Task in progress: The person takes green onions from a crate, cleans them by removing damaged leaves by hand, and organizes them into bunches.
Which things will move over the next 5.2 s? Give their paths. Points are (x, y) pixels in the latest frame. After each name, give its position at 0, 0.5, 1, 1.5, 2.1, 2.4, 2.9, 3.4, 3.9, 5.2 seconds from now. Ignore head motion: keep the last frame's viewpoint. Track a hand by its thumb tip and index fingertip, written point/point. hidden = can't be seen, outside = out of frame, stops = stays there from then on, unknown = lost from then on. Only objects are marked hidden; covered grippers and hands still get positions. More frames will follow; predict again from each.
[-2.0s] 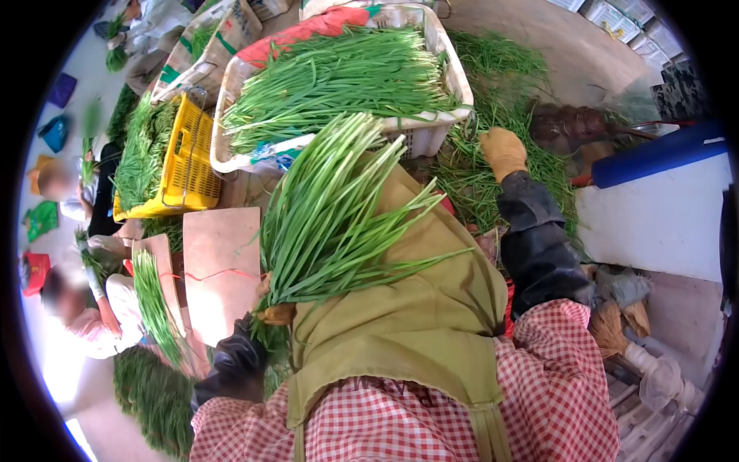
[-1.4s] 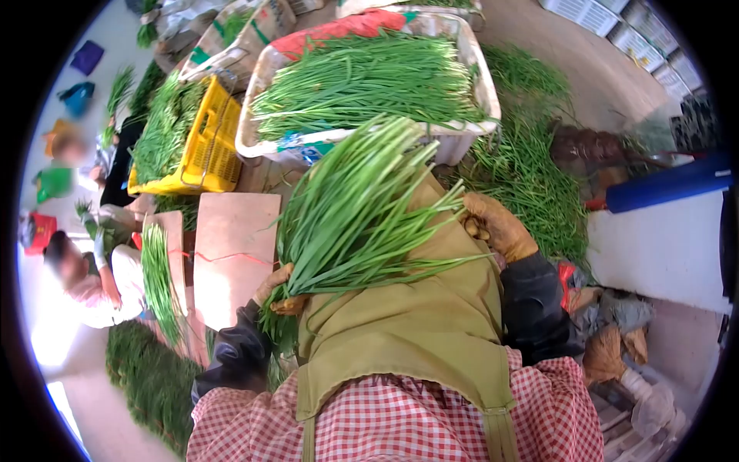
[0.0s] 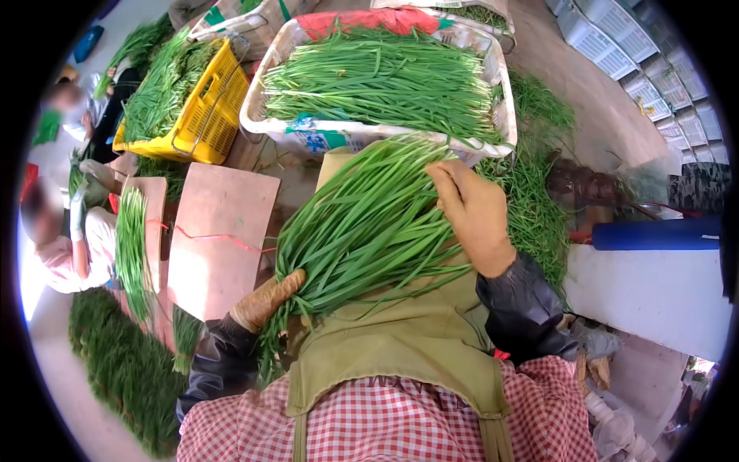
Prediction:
bunch of green onions: (360, 229) (363, 231) (368, 230) (368, 231) (372, 232) (374, 236) (375, 241) (363, 233) (362, 231) (653, 109)
left hand: (303, 276)/(316, 269) (302, 279)/(320, 276) (294, 268)/(325, 275) (294, 271)/(316, 275) (299, 265)/(322, 272) (321, 308)/(332, 291) (301, 271)/(325, 276) (294, 262)/(313, 266) (293, 261)/(313, 263) (636, 95)/(620, 69)
right hand: (435, 177)/(438, 170) (434, 185)/(442, 183) (470, 312)/(467, 309) (455, 215)/(461, 212) (512, 160)/(508, 160) (490, 199)/(478, 179) (461, 225)/(453, 207) (431, 184)/(431, 162) (404, 189)/(425, 169) (527, 233)/(500, 219)

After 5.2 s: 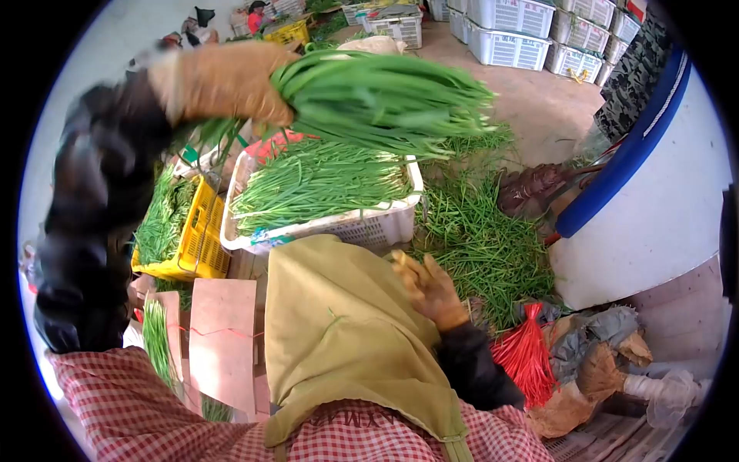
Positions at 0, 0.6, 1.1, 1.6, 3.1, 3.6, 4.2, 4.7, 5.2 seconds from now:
bunch of green onions: (358, 98) (333, 312) (324, 298) (333, 305) (343, 315) (345, 320) (346, 314) (349, 313) (336, 306)
left hand: (290, 128)/(314, 106) (272, 380)/(274, 331) (306, 286)/(332, 287) (324, 307)/(351, 307) (321, 303)/(336, 299) (325, 312)/(340, 301) (330, 311)/(342, 298) (334, 301)/(348, 294) (330, 255)/(362, 267)
right hand: (433, 257)/(400, 256) (399, 215)/(356, 209) (379, 185)/(324, 189) (337, 239)/(344, 223) (360, 264)/(369, 265) (361, 268)/(365, 267) (405, 224)/(401, 231) (441, 238)/(410, 245) (369, 205)/(340, 218)

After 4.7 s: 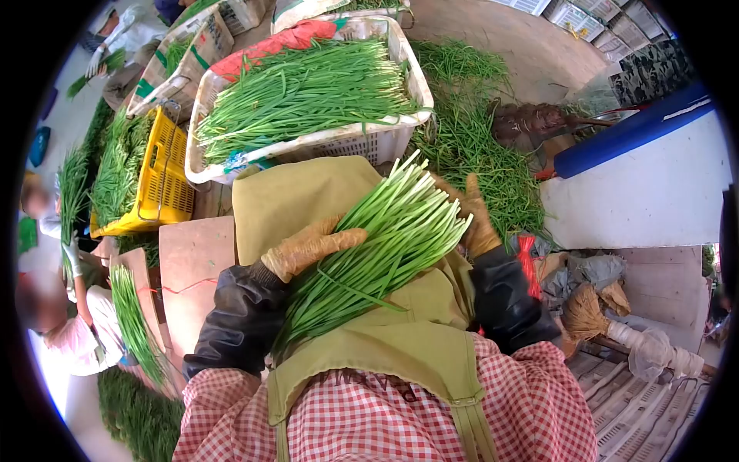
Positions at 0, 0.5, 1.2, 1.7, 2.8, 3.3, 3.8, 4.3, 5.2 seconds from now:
bunch of green onions: (369, 248) (364, 242) (377, 249) (359, 259) (376, 263) (390, 208) (321, 51) (318, 100) (318, 118)
left hand: (365, 236)/(366, 225) (347, 176)/(382, 191) (384, 213)/(409, 221) (366, 212)/(375, 212) (376, 190)/(371, 185) (253, 98)/(234, 96) (323, 115)/(330, 94) (343, 144)/(361, 144) (364, 155)/(378, 157)
right hand: (477, 162)/(431, 167) (421, 115)/(375, 128) (460, 233)/(439, 182) (407, 194)/(394, 160) (411, 202)/(412, 189) (556, 96)/(533, 103) (316, 144)/(301, 136) (382, 98)/(370, 112) (314, 90)/(311, 86)

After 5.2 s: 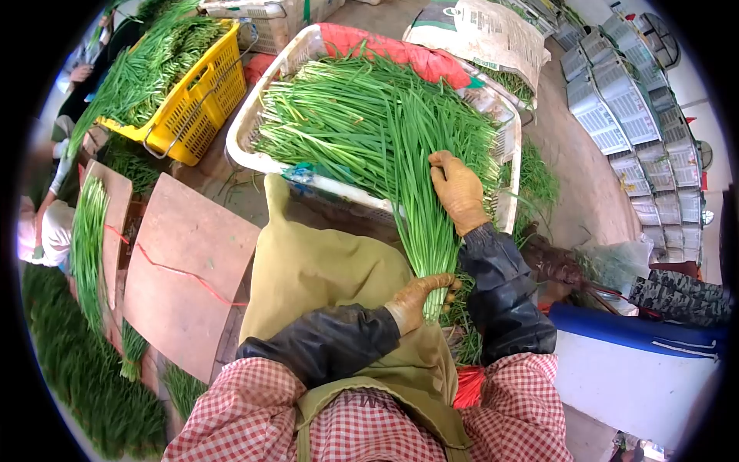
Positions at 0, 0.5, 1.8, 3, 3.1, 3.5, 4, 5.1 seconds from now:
bunch of green onions: (425, 202) (430, 201) (504, 278) (380, 347) (362, 329) (424, 329) (408, 321) (397, 374)
left hand: (449, 276)/(457, 281) (450, 278)/(456, 281) (470, 360)/(484, 336) (272, 409)/(291, 405) (276, 412)/(290, 409) (321, 362)/(352, 348) (295, 321)/(328, 293) (268, 370)/(324, 358)
right hand: (437, 167)/(436, 157) (427, 154)/(420, 144) (534, 313)/(496, 292) (448, 346)/(440, 362) (498, 327)/(499, 337) (574, 382)/(595, 363) (474, 374)/(480, 372) (503, 348)/(499, 341)

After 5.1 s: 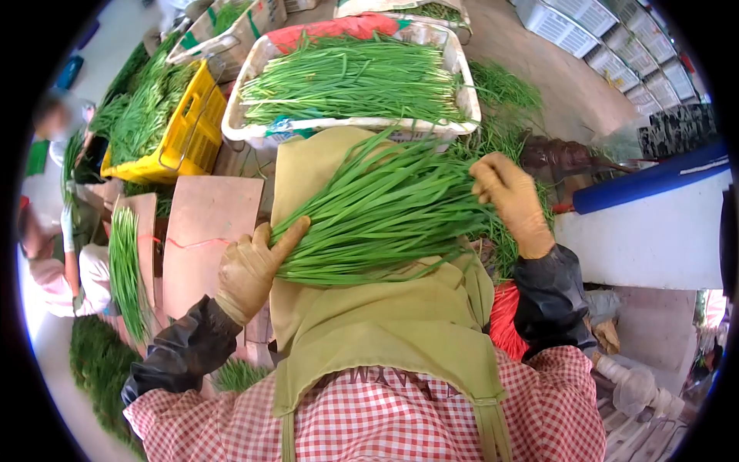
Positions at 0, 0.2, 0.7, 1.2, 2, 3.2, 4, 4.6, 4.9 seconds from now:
bunch of green onions: (375, 217) (368, 232) (297, 206) (239, 200) (172, 294) (191, 303) (192, 259) (193, 265) (194, 268)
left hand: (263, 254)/(303, 216) (261, 256)/(287, 212) (220, 224)/(187, 181) (252, 197)/(252, 161) (181, 251)/(159, 243) (209, 255)/(178, 249) (209, 253)/(179, 245) (214, 265)/(183, 250) (213, 271)/(185, 256)
right hand: (478, 168)/(476, 169) (433, 164)/(441, 118) (298, 227)/(281, 177) (249, 223)/(234, 182) (219, 264)/(223, 246) (182, 206)/(188, 197) (355, 144)/(356, 139) (466, 246)/(466, 241) (526, 226)/(526, 223)

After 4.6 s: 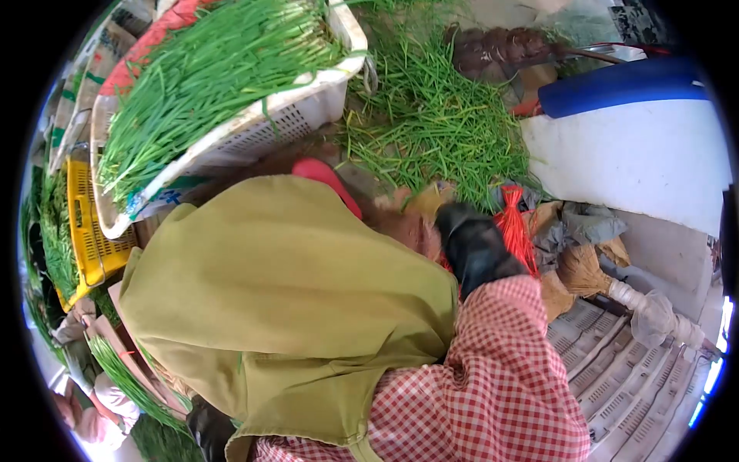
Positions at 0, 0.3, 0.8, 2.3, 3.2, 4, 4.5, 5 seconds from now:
bunch of green onions: hidden hidden hidden (108, 145) (114, 122) (87, 169) (81, 180) hidden
left hand: (180, 350)/(151, 356) (183, 355)/(155, 358) (190, 351)/(158, 352) (101, 256)/(91, 251) (93, 247)/(93, 234) (85, 193)/(80, 161) (66, 202)/(71, 165) unknown
right hand: (419, 199)/(418, 191) (488, 152)/(486, 147) (456, 241)/(464, 239) (120, 176)/(97, 156) (123, 125)/(127, 111) (103, 199)/(87, 184) (109, 190)/(65, 164) unknown

